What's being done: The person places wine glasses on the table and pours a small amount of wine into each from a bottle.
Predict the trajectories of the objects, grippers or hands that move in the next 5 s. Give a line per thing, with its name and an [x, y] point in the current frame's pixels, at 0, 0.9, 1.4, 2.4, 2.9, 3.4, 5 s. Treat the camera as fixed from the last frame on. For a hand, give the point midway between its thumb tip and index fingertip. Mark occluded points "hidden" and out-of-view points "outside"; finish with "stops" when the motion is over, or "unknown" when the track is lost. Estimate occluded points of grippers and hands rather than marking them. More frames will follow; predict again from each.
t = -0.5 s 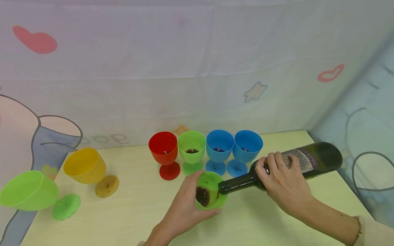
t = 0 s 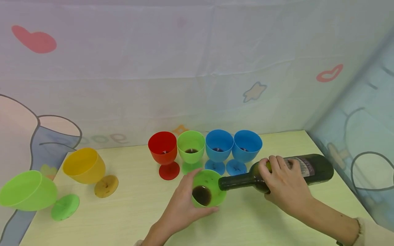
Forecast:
dark green wine bottle: [283, 173] [277, 167] [289, 168] [292, 164] [292, 165] [294, 166] [298, 168]
green plastic wine glass: [208, 189] [177, 186] [157, 183] [135, 166] [134, 159] [135, 156] [136, 155]
left hand: [208, 183] [178, 177] [159, 173] [134, 155] [133, 147] [133, 145] [121, 145]
right hand: [259, 173] [271, 167] [278, 160] [285, 155] [288, 156] [291, 156] [296, 157]

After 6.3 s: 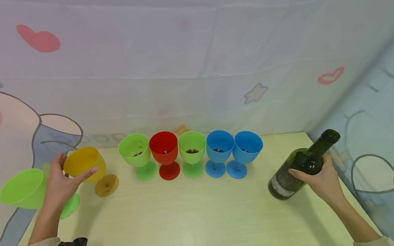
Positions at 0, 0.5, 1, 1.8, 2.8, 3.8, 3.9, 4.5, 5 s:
dark green wine bottle: [299, 169] [298, 169] [299, 169] [299, 169] [299, 168] [297, 169] [297, 169] [288, 171] [282, 174]
yellow plastic wine glass: [89, 169] [89, 168] [88, 169] [96, 174] [125, 182] [162, 181] [166, 182] [195, 183] [205, 182]
left hand: [83, 158] [85, 158] [86, 159] [95, 162] [126, 170] [163, 172] [167, 172] [194, 174] [204, 175]
right hand: [297, 159] [296, 159] [297, 159] [297, 159] [296, 158] [294, 159] [293, 159] [282, 165] [274, 170]

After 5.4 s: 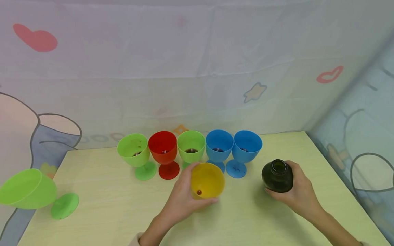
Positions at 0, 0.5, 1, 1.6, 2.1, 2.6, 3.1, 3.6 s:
dark green wine bottle: [277, 176] [273, 176] [276, 178] [281, 172] [286, 165] [290, 161] [291, 159] [294, 157]
left hand: [205, 176] [206, 177] [207, 177] [210, 177] [211, 178] stops
right hand: [270, 173] [267, 174] [264, 175] [261, 170] [261, 167] [264, 163] stops

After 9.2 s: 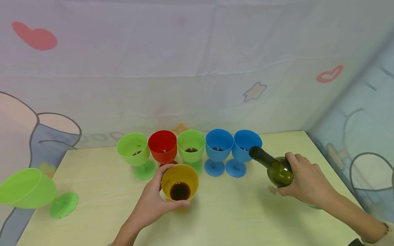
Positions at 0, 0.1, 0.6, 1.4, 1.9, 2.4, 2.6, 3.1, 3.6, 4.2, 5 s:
dark green wine bottle: [284, 174] [289, 175] [304, 176] [303, 174] [303, 171] [301, 167] [298, 166] [296, 166] [299, 167] stops
yellow plastic wine glass: [180, 186] [174, 185] [143, 184] [103, 175] [104, 164] [106, 160] [106, 159] [107, 158] stops
left hand: [182, 178] [176, 178] [144, 174] [103, 163] [102, 152] [103, 148] [103, 147] [103, 148] [101, 146] [92, 151] unknown
right hand: [274, 173] [278, 172] [288, 167] [289, 164] [291, 162] [294, 157] [292, 156] [292, 156] [296, 156] stops

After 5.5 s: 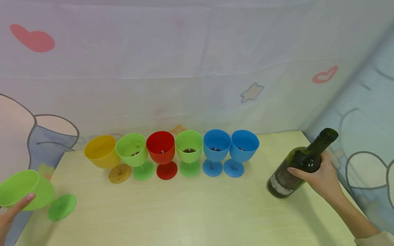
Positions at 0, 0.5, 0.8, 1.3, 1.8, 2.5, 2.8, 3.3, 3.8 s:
dark green wine bottle: [297, 167] [297, 167] [296, 167] [292, 168] [279, 170] [273, 174] [273, 170] [280, 161] [284, 159]
green plastic wine glass: [33, 193] [35, 193] [40, 192] [76, 185] [129, 182] [182, 191] [199, 196] [210, 199] [209, 199]
left hand: [32, 184] [29, 185] [37, 182] [77, 174] [131, 173] [185, 184] [201, 188] [212, 192] [211, 192]

